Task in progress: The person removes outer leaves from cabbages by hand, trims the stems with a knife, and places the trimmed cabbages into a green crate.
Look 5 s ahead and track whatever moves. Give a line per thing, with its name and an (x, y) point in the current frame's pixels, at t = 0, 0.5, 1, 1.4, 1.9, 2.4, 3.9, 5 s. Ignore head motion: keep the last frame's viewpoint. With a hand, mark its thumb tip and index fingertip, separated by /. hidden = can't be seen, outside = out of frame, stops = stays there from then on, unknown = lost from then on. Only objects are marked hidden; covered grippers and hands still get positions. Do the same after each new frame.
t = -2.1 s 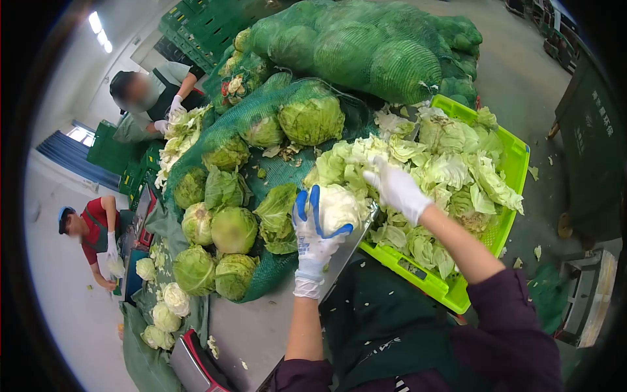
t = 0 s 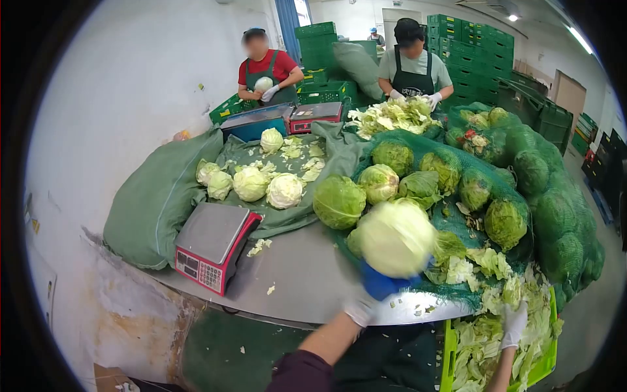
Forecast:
pale trimmed cabbage: (396, 238) (273, 160) (331, 146) stops
round cabbage head: (405, 219) (405, 219) (405, 220) (455, 253) (465, 273) (481, 282) (476, 275) (452, 275)
metal trimming knife: hidden hidden hidden hidden (502, 276) (511, 282) hidden (484, 265)
left hand: (413, 275)/(400, 241) (264, 161)/(271, 159) (408, 206)/(406, 191) (460, 247)/(468, 222) (471, 272)/(473, 250) (491, 285)/(502, 267) (496, 280)/(491, 252) (459, 280)/(460, 247)
right hand: (509, 307)/(518, 302) (517, 316)/(526, 309) (505, 318)/(506, 326) (524, 314)/(525, 316) (486, 288)/(491, 279) (500, 294)/(504, 292) (486, 301)/(486, 300) (474, 273)/(470, 276)

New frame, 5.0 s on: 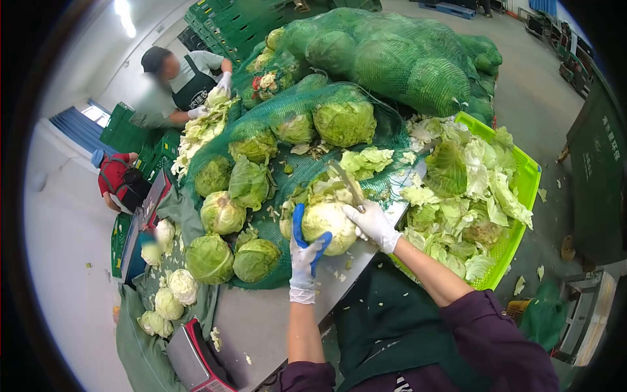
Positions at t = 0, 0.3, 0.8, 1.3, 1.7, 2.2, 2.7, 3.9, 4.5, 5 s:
round cabbage head: (328, 227) (363, 218) (383, 210) (388, 212) (380, 210) (371, 210) (375, 208) (376, 204) (379, 217) (369, 213)
metal trimming knife: (349, 187) (386, 169) hidden hidden hidden hidden hidden hidden hidden hidden
leafy cabbage stem end: hidden (362, 166) (451, 159) stops
left hand: (324, 240)/(302, 206) (356, 220)/(332, 187) (390, 203)/(359, 173) (391, 217)/(365, 185) (387, 206)/(364, 185) (367, 209)/(348, 185) (368, 208)/(349, 184) (376, 198)/(350, 170) (372, 227)/(352, 194) (374, 218)/(349, 196)
right hand: (344, 208)/(349, 207) (386, 180)/(388, 187) (402, 209)/(409, 182) (415, 158)/(414, 149) (400, 205)/(407, 191) (399, 197)/(406, 183) (404, 180)/(404, 187) (390, 195)/(395, 179) (393, 167)/(396, 175) (395, 215)/(402, 197)

